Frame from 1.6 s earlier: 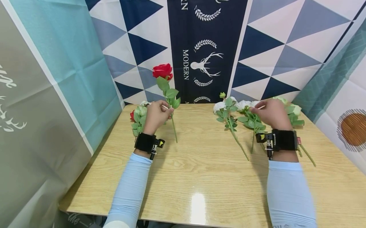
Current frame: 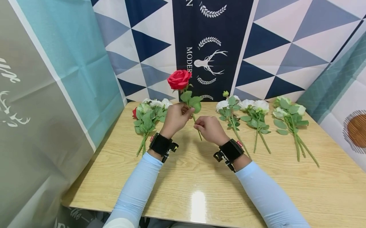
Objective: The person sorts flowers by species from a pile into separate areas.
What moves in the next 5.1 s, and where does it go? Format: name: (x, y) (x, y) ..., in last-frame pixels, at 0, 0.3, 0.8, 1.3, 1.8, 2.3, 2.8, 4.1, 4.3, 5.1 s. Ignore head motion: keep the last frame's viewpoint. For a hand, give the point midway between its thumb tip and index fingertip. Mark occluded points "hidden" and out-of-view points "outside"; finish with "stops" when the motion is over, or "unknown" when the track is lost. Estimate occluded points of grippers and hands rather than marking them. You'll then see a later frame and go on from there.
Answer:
red rose: (188, 100) (189, 105) (193, 108) (193, 95) (197, 100) (199, 110) (198, 120) (196, 122) stops
pale green rose: (144, 119) (144, 119) (144, 119) (144, 119) (144, 119) (144, 119) (144, 119) (142, 103) (146, 99) (181, 93)
left hand: (200, 110) (204, 114) (205, 114) (201, 109) (168, 112) (150, 121) (149, 131) (150, 115) (153, 113) (189, 109)
right hand: (200, 126) (205, 125) (206, 124) (205, 122) (212, 125) (213, 130) (218, 136) (212, 130) (206, 129) (195, 124)

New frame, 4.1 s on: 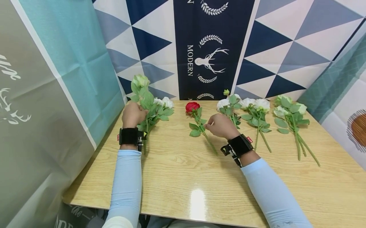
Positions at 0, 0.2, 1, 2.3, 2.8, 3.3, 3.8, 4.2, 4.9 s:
pale green rose: (143, 101) (147, 97) (182, 90) (194, 106) (192, 101) (185, 85) (208, 61) (238, 50) (300, 66)
left hand: (151, 113) (154, 111) (190, 107) (200, 115) (197, 116) (194, 102) (181, 101) (166, 102) (148, 118)
right hand: (212, 128) (207, 127) (196, 123) (198, 126) (194, 129) (195, 122) (214, 105) (242, 94) (294, 100)

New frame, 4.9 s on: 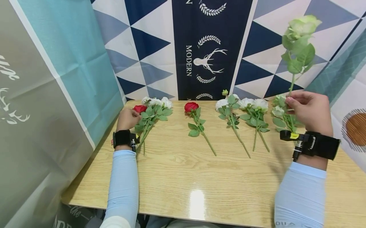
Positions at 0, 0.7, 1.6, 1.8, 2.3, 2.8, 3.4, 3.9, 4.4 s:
pale green rose: (296, 65) (305, 102) (296, 115) stops
white flower stem with buds: (150, 115) (150, 115) (150, 115) (150, 115) (150, 115) (150, 115) (148, 115) (147, 110) (147, 102)
left hand: (146, 118) (150, 132) (151, 133) (151, 134) (150, 134) (150, 135) (150, 132) (148, 126) (148, 120)
right hand: (292, 99) (305, 120) (291, 134) (292, 136) (292, 136) (292, 133) (294, 132) (294, 132) (298, 127)

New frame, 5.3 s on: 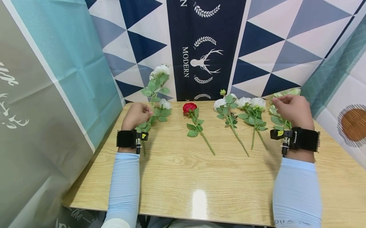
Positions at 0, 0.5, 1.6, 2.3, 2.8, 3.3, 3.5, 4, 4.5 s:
white flower stem with buds: (155, 91) (163, 84) (182, 79) (184, 85) (181, 91) (179, 84) (176, 83) (194, 66) (228, 65)
left hand: (158, 114) (168, 110) (188, 112) (194, 115) (191, 125) (191, 117) (190, 114) (181, 107) (157, 108)
right hand: (279, 100) (246, 101) (187, 135) (192, 138) (193, 140) (191, 135) (190, 127) (210, 114) (244, 108)

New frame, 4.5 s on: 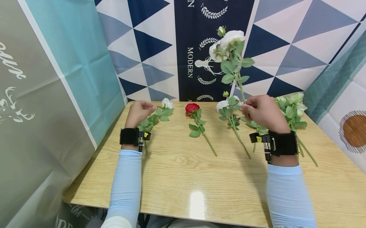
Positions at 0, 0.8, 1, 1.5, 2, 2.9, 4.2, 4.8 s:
white flower stem with buds: (234, 67) (253, 105) (249, 110) (244, 115) (241, 116) stops
red rose: (144, 122) (144, 122) (144, 122) (144, 122) (144, 122) (145, 118) (153, 111) (155, 98)
left hand: (161, 108) (158, 112) (158, 113) (158, 115) (152, 123) (150, 129) (152, 119) (157, 107)
right hand: (249, 110) (271, 131) (268, 134) (265, 138) (264, 139) (265, 135) (269, 125) (267, 121)

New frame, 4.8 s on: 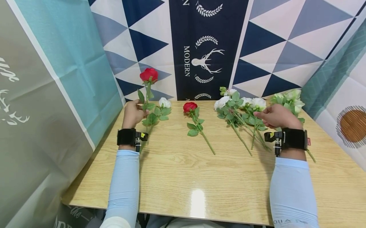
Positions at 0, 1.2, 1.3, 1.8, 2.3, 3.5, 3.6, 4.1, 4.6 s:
red rose: (147, 98) (175, 91) (177, 92) (183, 93) (188, 97) (189, 96) (191, 95) (193, 102) (196, 113)
left hand: (154, 107) (181, 105) (184, 106) (192, 106) (197, 108) (196, 108) (195, 109) (180, 105) (158, 108)
right hand: (264, 118) (212, 109) (208, 111) (194, 124) (195, 127) (193, 122) (193, 123) (196, 124) (201, 130)

